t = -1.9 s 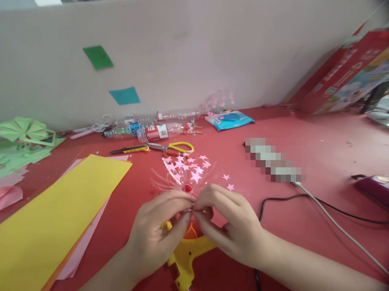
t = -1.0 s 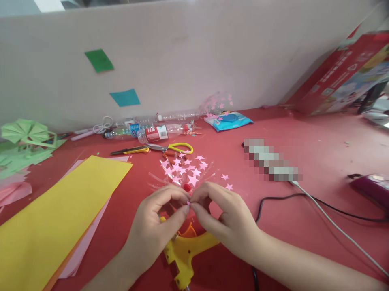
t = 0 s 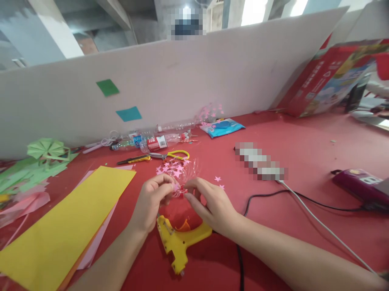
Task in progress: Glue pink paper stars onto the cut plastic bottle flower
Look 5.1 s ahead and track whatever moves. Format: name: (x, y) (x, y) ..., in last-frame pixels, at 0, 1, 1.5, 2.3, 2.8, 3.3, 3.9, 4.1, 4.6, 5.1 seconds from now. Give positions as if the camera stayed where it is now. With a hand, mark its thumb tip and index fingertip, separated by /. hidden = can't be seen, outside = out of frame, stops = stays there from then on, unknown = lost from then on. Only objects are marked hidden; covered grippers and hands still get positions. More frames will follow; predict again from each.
pink paper star: (177, 188) (178, 192) (177, 191) (183, 192) (183, 193) (184, 194) (183, 191) (181, 190) (184, 191) (186, 186)
left hand: (176, 183)/(175, 189) (177, 187)/(176, 192) (177, 185)/(175, 194) (184, 191)/(181, 194) (183, 189)/(181, 195) (182, 192)/(181, 198) (181, 190)/(180, 199) (179, 188)/(179, 196) (180, 192)/(184, 189) (164, 184)/(167, 183)
right hand: (186, 194)/(184, 192) (185, 199)/(182, 197) (186, 199)/(181, 198) (188, 194)/(187, 199) (187, 196)/(186, 201) (187, 198)/(185, 200) (189, 199)/(194, 204) (189, 197)/(190, 198) (191, 193)/(190, 197) (192, 189)/(186, 188)

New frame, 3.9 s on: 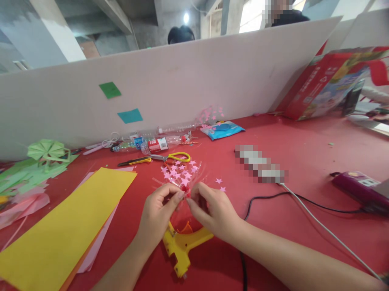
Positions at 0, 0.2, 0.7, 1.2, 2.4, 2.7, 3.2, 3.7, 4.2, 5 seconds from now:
left hand: (184, 192)/(182, 201) (181, 190)/(181, 198) (183, 194)/(186, 191) (166, 185)/(170, 185) (154, 174)/(150, 177) (157, 175)/(154, 176) (158, 176)/(152, 180) (144, 175)/(144, 195) (145, 171)/(141, 173) (140, 171)/(140, 177)
right hand: (191, 201)/(197, 205) (191, 199)/(192, 200) (193, 195)/(192, 199) (194, 191)/(188, 190) (187, 194)/(182, 189) (187, 192)/(183, 192) (187, 195)/(183, 188) (194, 195)/(186, 189) (218, 164)/(209, 161) (221, 178)/(223, 182)

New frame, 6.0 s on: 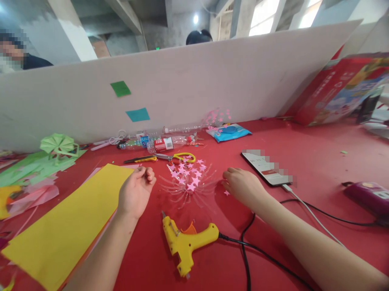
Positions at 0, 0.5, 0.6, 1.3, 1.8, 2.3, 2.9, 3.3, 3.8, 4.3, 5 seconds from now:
pink paper star: hidden hidden hidden hidden (218, 180) (222, 161) (211, 177) hidden hidden hidden hidden
left hand: (147, 171)/(144, 173) (151, 169)/(147, 173) (149, 168)/(147, 174) (159, 170)/(161, 167) (150, 168)/(151, 170) (150, 174)/(149, 168) (169, 192)/(174, 194) (163, 173)/(166, 173) (166, 177)/(166, 184) (170, 180)/(170, 187) (165, 177)/(165, 184)
right hand: (225, 180)/(226, 183) (225, 184)/(226, 186) (225, 184)/(226, 187) (228, 170)/(226, 173) (223, 180)/(224, 183) (229, 165)/(225, 168) (216, 183)/(209, 182) (205, 209)/(196, 196) (211, 178)/(206, 181) (211, 172)/(203, 171) (215, 188)/(202, 184)

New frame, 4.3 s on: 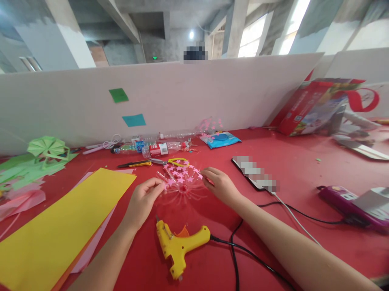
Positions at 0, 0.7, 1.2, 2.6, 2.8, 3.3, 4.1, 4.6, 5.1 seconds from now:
yellow hot glue gun: (179, 246) (179, 246) (179, 246) (179, 246) (179, 246) (179, 246) (177, 249) (199, 210) (199, 206)
pink paper star: hidden hidden hidden (159, 183) (165, 188) (157, 182) (138, 172) (163, 182) (164, 182)
left hand: (165, 184)/(165, 191) (160, 181)/(160, 188) (180, 212)/(189, 214) (157, 182)/(158, 195) (162, 186)/(163, 201) (154, 181)/(157, 193) (138, 174)/(143, 179) (159, 184)/(161, 196) (163, 185)/(163, 199)
right hand: (204, 177)/(196, 176) (207, 191)/(196, 187) (191, 209)/(187, 209) (201, 191)/(196, 193) (206, 183)/(198, 183) (205, 207)/(192, 208) (189, 251)/(180, 244) (191, 215)/(195, 212) (191, 212)/(202, 216)

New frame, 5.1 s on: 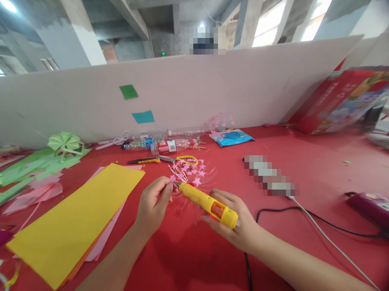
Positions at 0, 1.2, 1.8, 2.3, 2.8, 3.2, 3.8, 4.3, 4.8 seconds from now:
yellow hot glue gun: (210, 207) (209, 207) (188, 241) (191, 243) stops
pink paper star: (173, 179) (173, 179) (162, 175) (192, 203) (196, 214) (193, 205) (190, 195) (194, 199) (194, 199)
left hand: (172, 183)/(172, 197) (171, 184)/(172, 196) (160, 178)/(164, 189) (191, 202)/(190, 218) (195, 214)/(192, 226) (179, 187)/(180, 187) (189, 195)/(193, 193) (193, 201)/(195, 198) (193, 200)/(196, 200)
right hand: (201, 213)/(213, 217) (201, 211)/(214, 218) (195, 251)/(193, 239) (208, 207)/(202, 208) (204, 214)/(199, 217) (208, 202)/(208, 208) (202, 198)/(201, 204) (202, 201)/(201, 209) (202, 197)/(202, 203)

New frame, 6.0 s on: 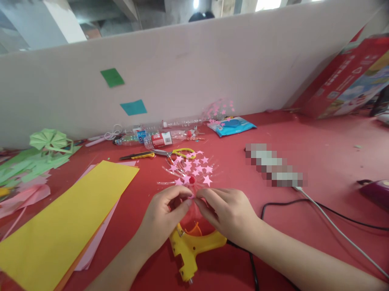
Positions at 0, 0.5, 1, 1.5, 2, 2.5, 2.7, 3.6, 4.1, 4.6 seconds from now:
pink paper star: (192, 198) (192, 198) (190, 196) (189, 196) (190, 195) (190, 193) (190, 191) (186, 189) stops
left hand: (191, 200)/(194, 201) (191, 200)/(194, 200) (191, 198)/(192, 201) (191, 197)/(189, 201) (191, 195)/(188, 201) (191, 191)/(186, 202) (193, 193)/(189, 201) (186, 187)/(184, 195) (187, 189)/(182, 198) (186, 187)/(181, 197)
right hand: (200, 198)/(200, 205) (200, 199)/(200, 205) (199, 200)/(200, 204) (199, 201)/(195, 200) (200, 201)/(195, 201) (201, 201)/(196, 202) (201, 200)/(197, 201) (202, 195)/(196, 193) stops

